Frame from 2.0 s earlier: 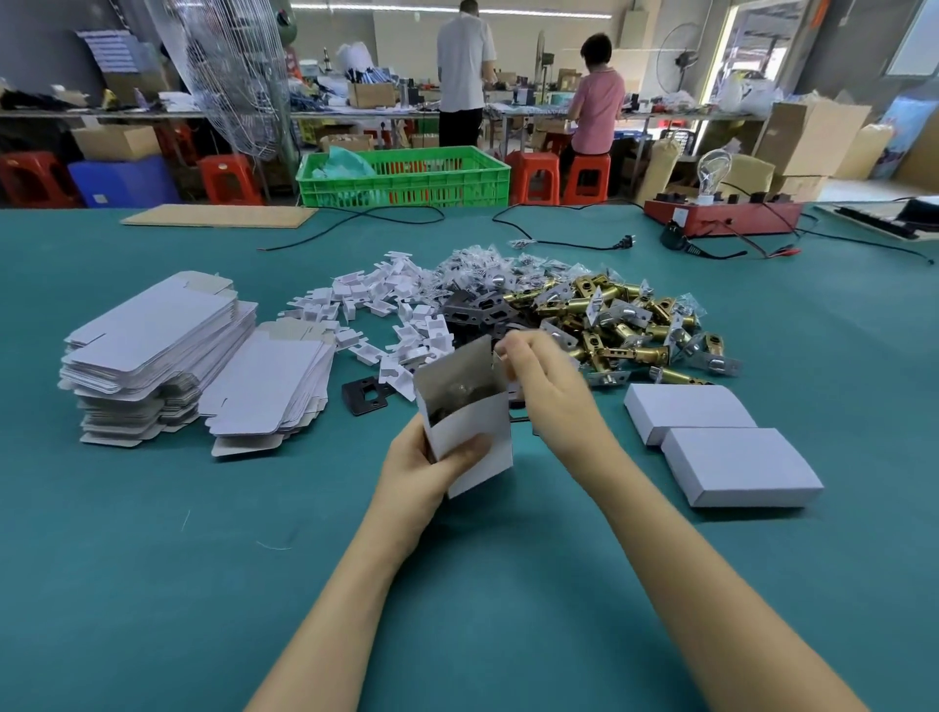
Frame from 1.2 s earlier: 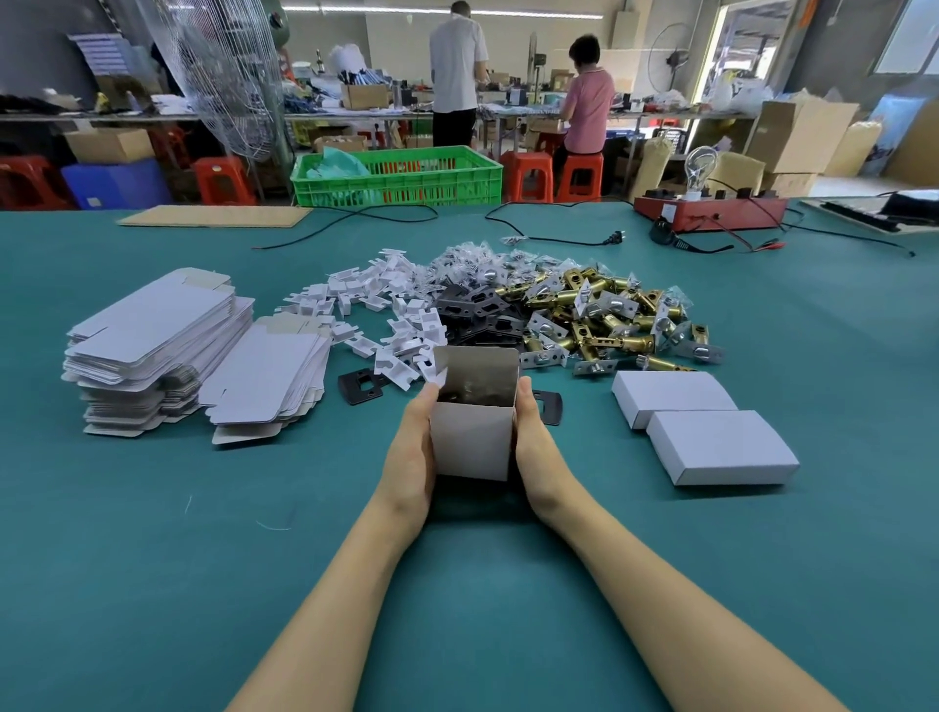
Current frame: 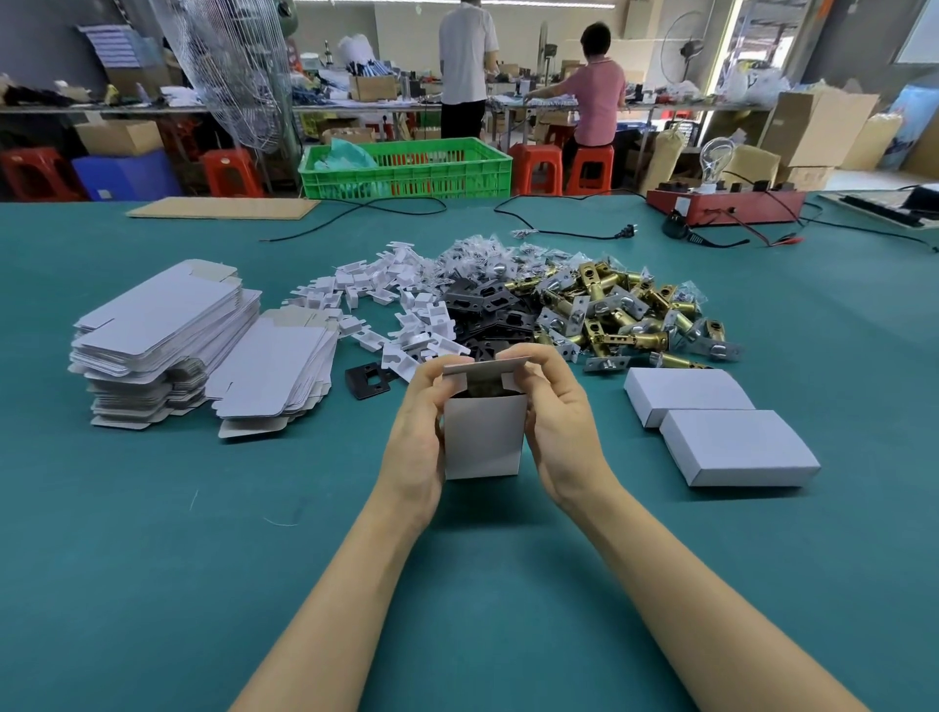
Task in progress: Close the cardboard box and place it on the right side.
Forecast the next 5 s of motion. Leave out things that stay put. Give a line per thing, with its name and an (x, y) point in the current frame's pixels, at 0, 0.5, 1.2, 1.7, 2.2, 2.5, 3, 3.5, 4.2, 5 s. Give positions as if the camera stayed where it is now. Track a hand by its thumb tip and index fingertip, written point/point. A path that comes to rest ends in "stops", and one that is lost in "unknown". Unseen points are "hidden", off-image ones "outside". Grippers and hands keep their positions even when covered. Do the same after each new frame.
white cardboard box: (483, 426) (485, 428) (487, 429) (485, 427) (486, 412) (492, 427) (488, 443) (683, 510) (817, 525) (796, 514)
left hand: (460, 378)/(477, 368) (475, 383)/(480, 369) (463, 385)/(480, 375) (454, 389)/(473, 379) (481, 411)/(462, 366) (483, 411)/(475, 391) (436, 389)/(471, 413) (432, 387)/(460, 418) (441, 391)/(463, 420) (441, 392)/(461, 419)
right hand: (518, 363)/(495, 362) (513, 388)/(496, 368) (512, 388)/(503, 368) (513, 389)/(503, 374) (492, 395)/(505, 358) (487, 401)/(518, 381) (447, 468)/(492, 383) (621, 495)/(699, 462) (751, 517)/(807, 425) (693, 458)/(767, 434)

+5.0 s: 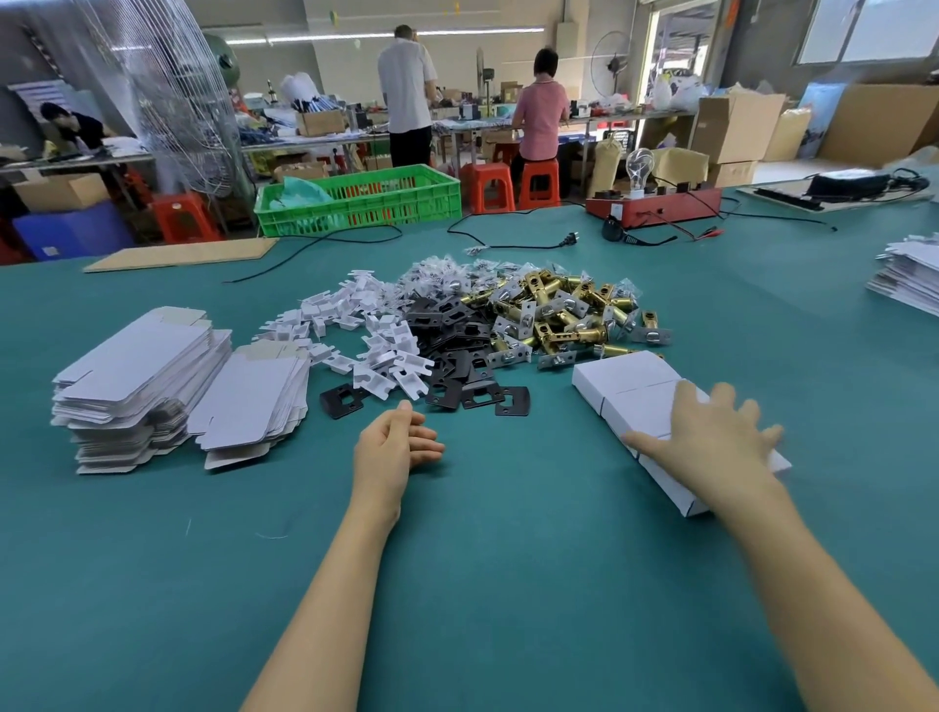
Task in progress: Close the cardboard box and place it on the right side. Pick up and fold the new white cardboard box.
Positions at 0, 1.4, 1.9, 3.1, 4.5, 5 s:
white folding cardboard box: (249, 393) (256, 383) (426, 383) (451, 379) (422, 385) (432, 385)
left hand: (403, 402)/(424, 425) (269, 401)/(256, 416) (373, 414)/(388, 438) (433, 449)/(409, 395) (424, 419)/(427, 407) (437, 417)/(433, 391)
right hand: (624, 431)/(683, 403) (521, 406)/(525, 428) (515, 393)/(520, 423) (455, 436)/(491, 355) (442, 419)/(453, 377) (456, 405)/(452, 374)

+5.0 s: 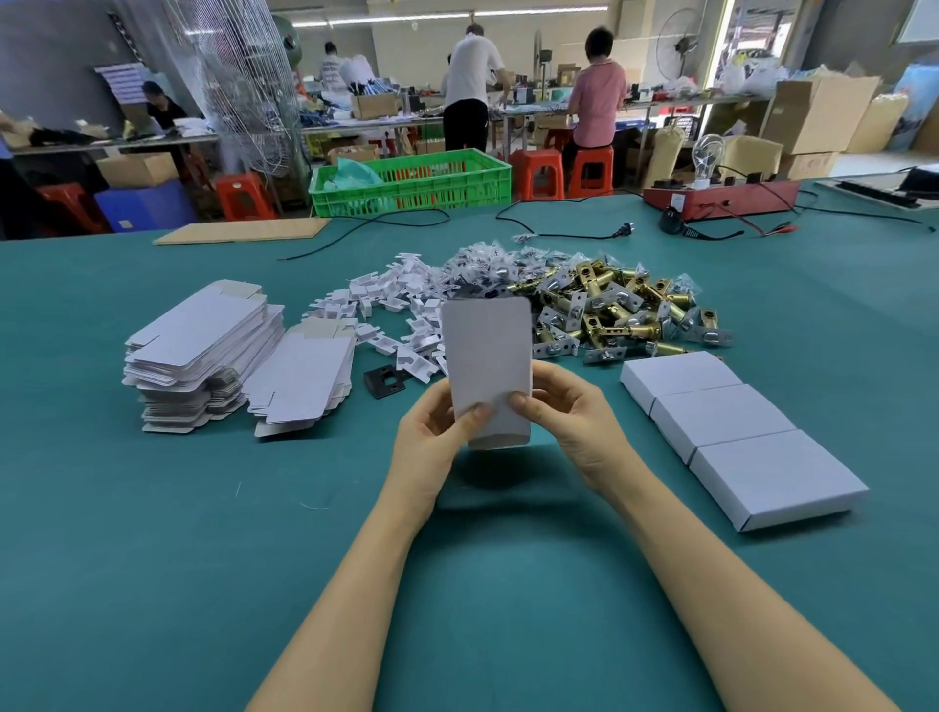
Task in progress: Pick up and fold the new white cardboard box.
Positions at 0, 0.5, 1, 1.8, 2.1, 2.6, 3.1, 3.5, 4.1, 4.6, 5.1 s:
white folding cardboard box: (489, 370) (498, 387) (480, 380) (525, 377) (530, 381) (520, 386) (524, 388) (529, 389) (526, 375) stops
left hand: (488, 403)/(485, 377) (486, 403)/(488, 372) (468, 411)/(446, 379) (513, 401)/(477, 356) (519, 398)/(508, 380) (518, 406)/(477, 335) (504, 393)/(510, 346) (500, 362)/(518, 343) (503, 320)/(506, 285) (499, 306)/(514, 304) (503, 314)/(519, 305)
right hand: (509, 392)/(505, 361) (510, 387)/(509, 349) (452, 428)/(481, 364) (508, 384)/(513, 354) (528, 360)/(543, 349) (547, 364)/(538, 369) (565, 357)/(538, 361) (571, 322)/(525, 333) (555, 317)/(546, 289) (556, 316)/(541, 311) (555, 316)/(541, 312)

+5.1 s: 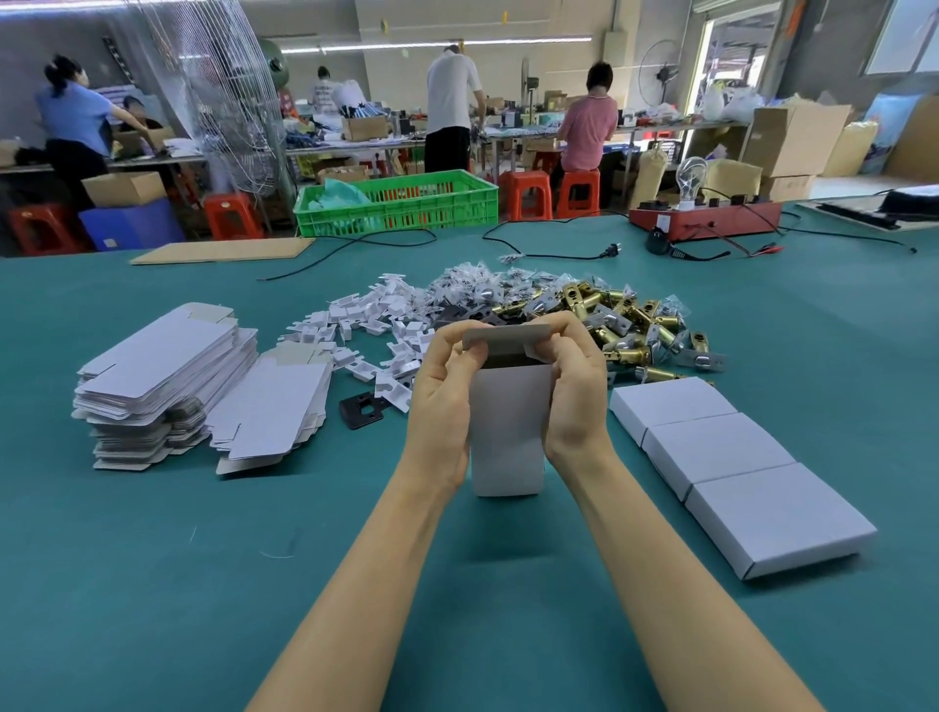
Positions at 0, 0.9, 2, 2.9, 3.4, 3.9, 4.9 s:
white folding cardboard box: (508, 414) (489, 403) (502, 410) (502, 416) (493, 349) (489, 356) (469, 423)
left hand: (482, 344)/(498, 334) (465, 324)/(470, 302) (482, 332)/(490, 329) (476, 352)/(501, 347) (479, 376)/(498, 326) (483, 360)/(478, 345) (487, 453)/(475, 420)
right hand: (538, 344)/(522, 341) (508, 322)/(499, 310) (517, 316)/(518, 329) (518, 344)/(508, 323) (531, 292)/(503, 325) (502, 374)/(501, 341) (617, 347)/(610, 336)

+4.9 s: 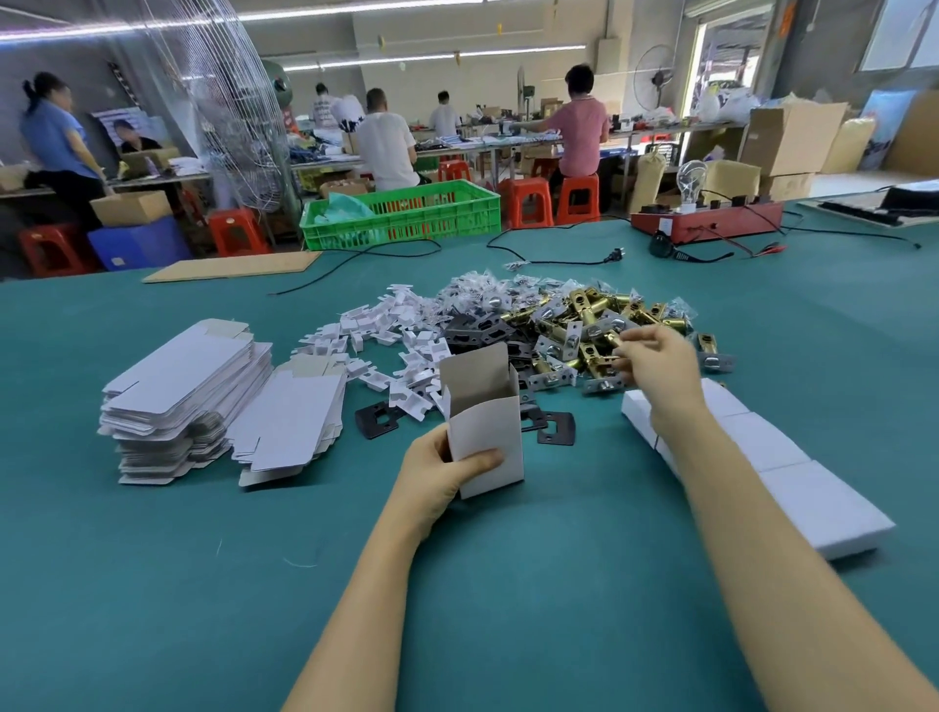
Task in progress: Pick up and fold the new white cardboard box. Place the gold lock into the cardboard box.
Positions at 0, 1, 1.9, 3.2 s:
white folding cardboard box: (484, 429) (482, 428) (499, 428) (503, 428)
gold metal lock latch: hidden (658, 335) (533, 340) (516, 385)
left hand: (503, 458)/(490, 426) (501, 457)/(492, 428) (515, 452)/(502, 429) (520, 448)/(510, 430)
right hand: (627, 351)/(619, 340) (651, 325)/(670, 329) (555, 275)/(565, 306) (495, 361)/(530, 345)

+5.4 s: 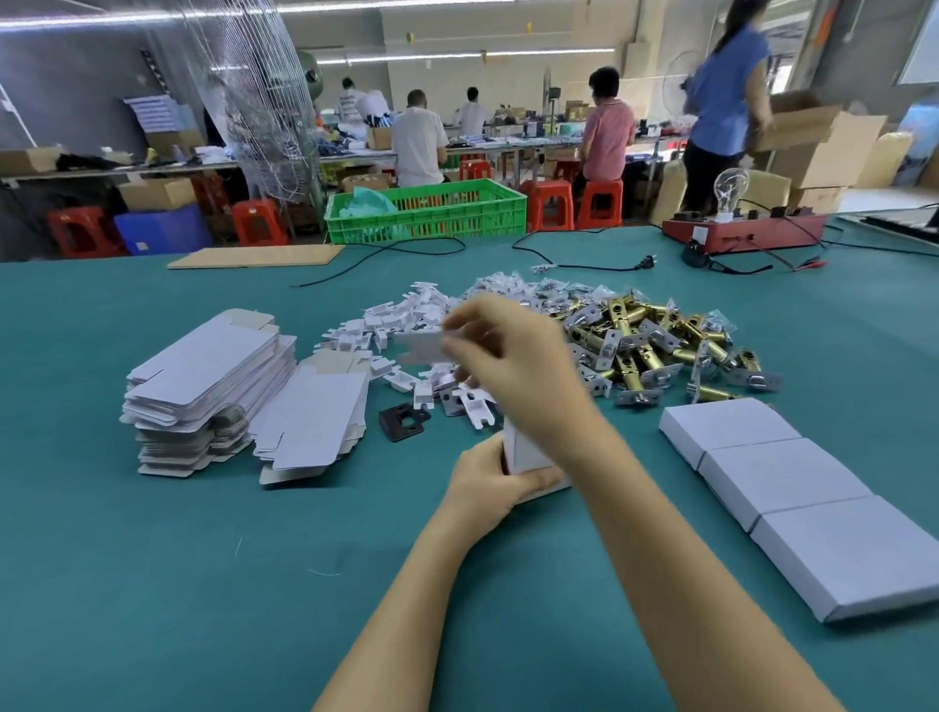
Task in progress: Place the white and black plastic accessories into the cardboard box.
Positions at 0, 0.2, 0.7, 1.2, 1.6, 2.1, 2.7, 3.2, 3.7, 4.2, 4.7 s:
white folding cardboard box: (528, 455) (543, 431) (545, 443) (542, 445) (538, 433) (516, 420) (521, 421) (522, 420) (520, 420) (519, 422) (539, 439)
white plastic accessory: (423, 346) (575, 288) (534, 391) (527, 411) hidden hidden hidden hidden hidden hidden hidden
black plastic plate: (593, 441) (593, 441) (593, 441) (593, 441) (593, 441) (592, 442) (583, 441) (571, 441) (568, 427) (639, 326) (559, 361)
left hand: (556, 474)/(543, 455) (559, 469)/(548, 439) (561, 470)/(551, 443) (560, 468)/(550, 441) (554, 463)/(543, 439) (534, 438)/(521, 420) (538, 440)/(525, 417) (537, 447)/(525, 424) (536, 446)/(523, 423) (538, 446)/(524, 423) (553, 464)/(545, 437)
right hand: (447, 341)/(443, 335) (596, 278)/(586, 271) (538, 370)/(532, 371) (534, 397)/(522, 393) (609, 358)/(611, 357) (593, 438)/(626, 432) (593, 444)/(610, 427) (583, 445)/(594, 427) (560, 439)/(561, 400) (639, 329)/(626, 330) (567, 348)/(567, 351)

